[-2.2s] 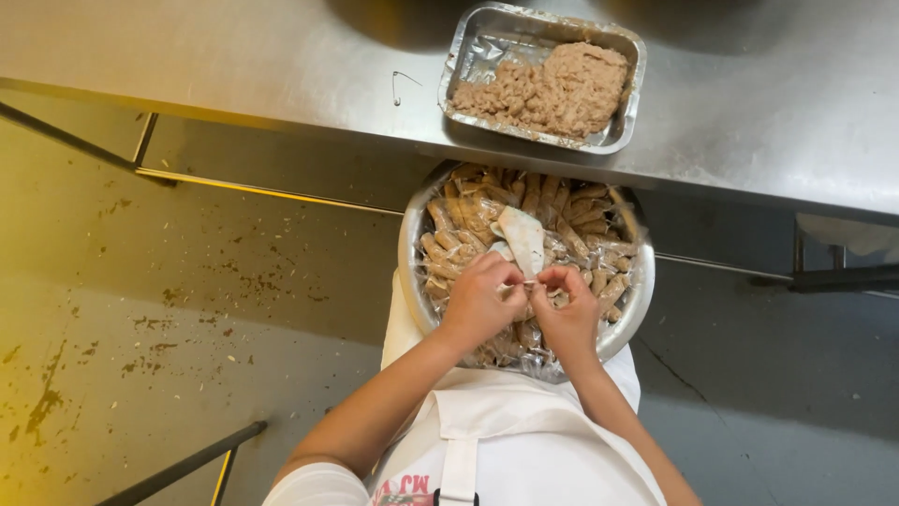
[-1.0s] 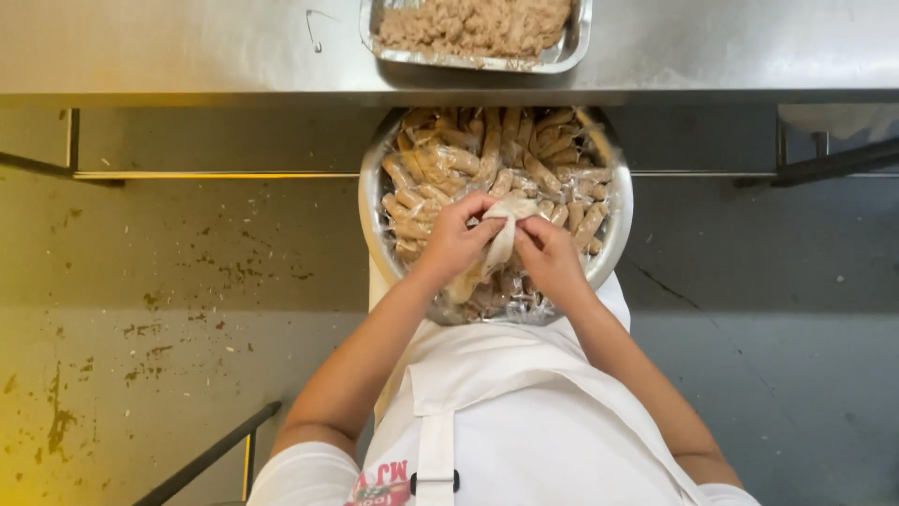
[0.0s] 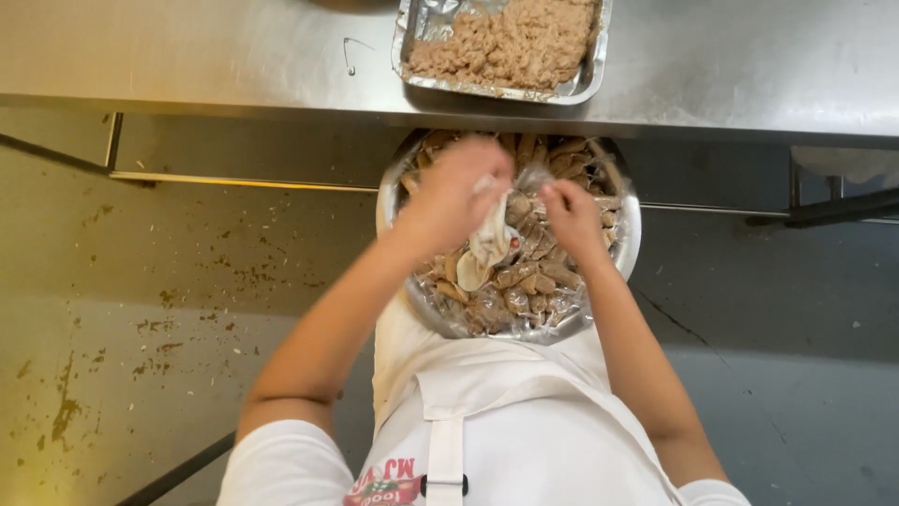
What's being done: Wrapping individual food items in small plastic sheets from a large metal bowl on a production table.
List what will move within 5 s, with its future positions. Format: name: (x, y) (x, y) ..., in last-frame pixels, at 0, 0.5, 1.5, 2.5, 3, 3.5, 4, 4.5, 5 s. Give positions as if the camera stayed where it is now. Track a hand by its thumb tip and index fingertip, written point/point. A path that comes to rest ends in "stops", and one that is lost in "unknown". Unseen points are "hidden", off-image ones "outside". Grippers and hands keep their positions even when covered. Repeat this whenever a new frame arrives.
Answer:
white wiping cloth: (486, 236) (456, 202) (473, 202) (480, 200) stops
meat roll in clear plastic sleeve: (534, 188) (496, 210) (521, 259) (674, 257) (529, 226) (498, 263) (516, 241) (495, 253) (491, 246)
left hand: (509, 182)/(513, 169) (507, 200)/(521, 195) (506, 256)/(519, 232) (536, 115)/(537, 134) (527, 228)/(523, 191) (484, 223)/(494, 228) (505, 257)/(512, 244) (478, 257)/(481, 265) (483, 251)/(482, 251)
right hand: (544, 190)/(543, 204) (513, 218)/(501, 225) (522, 250)/(516, 265) (681, 241)/(658, 248) (536, 220)/(537, 224) (506, 231)/(502, 229) (520, 240)/(522, 242) (502, 241)/(510, 240) (498, 246)/(499, 237)

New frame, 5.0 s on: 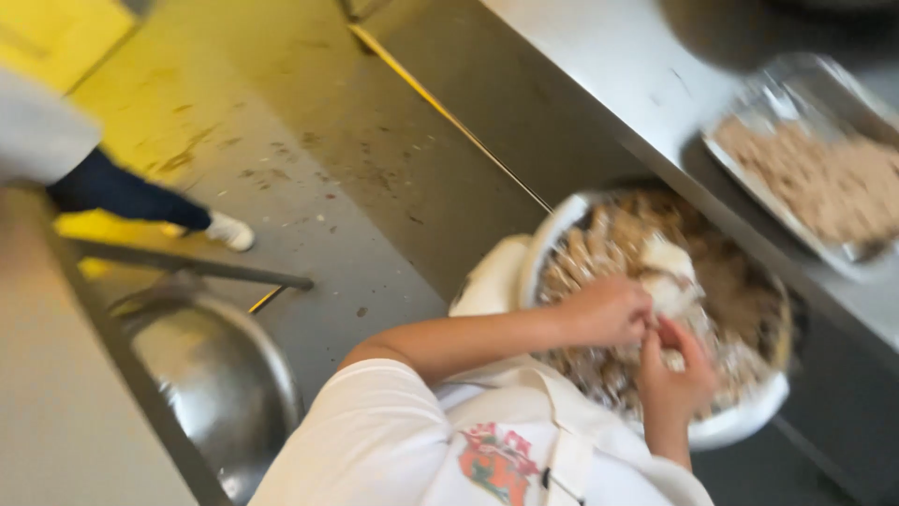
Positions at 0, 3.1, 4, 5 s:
white wiping cloth: (669, 275) (669, 275) (624, 271) (670, 297)
left hand: (645, 327)/(642, 326) outside (626, 312)/(637, 303) (739, 337)/(746, 355)
right hand: (653, 333)/(663, 327) (593, 306)/(590, 290) (696, 357)/(696, 343) (710, 364)/(714, 351)

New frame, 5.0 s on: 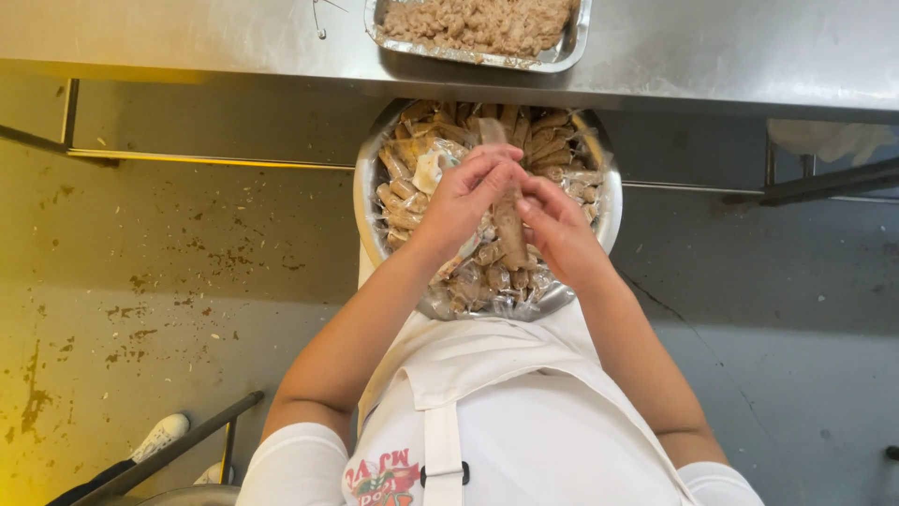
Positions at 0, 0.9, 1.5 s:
white wiping cloth: (437, 180) (446, 179) (454, 208)
meat roll in clear plastic sleeve: (508, 225) (514, 226) (593, 202)
left hand: (506, 166)/(526, 174) (507, 235)/(509, 220) (446, 111)/(433, 48)
right hand: (518, 201)/(514, 187) (508, 230)/(499, 234) (588, 208)/(575, 210)

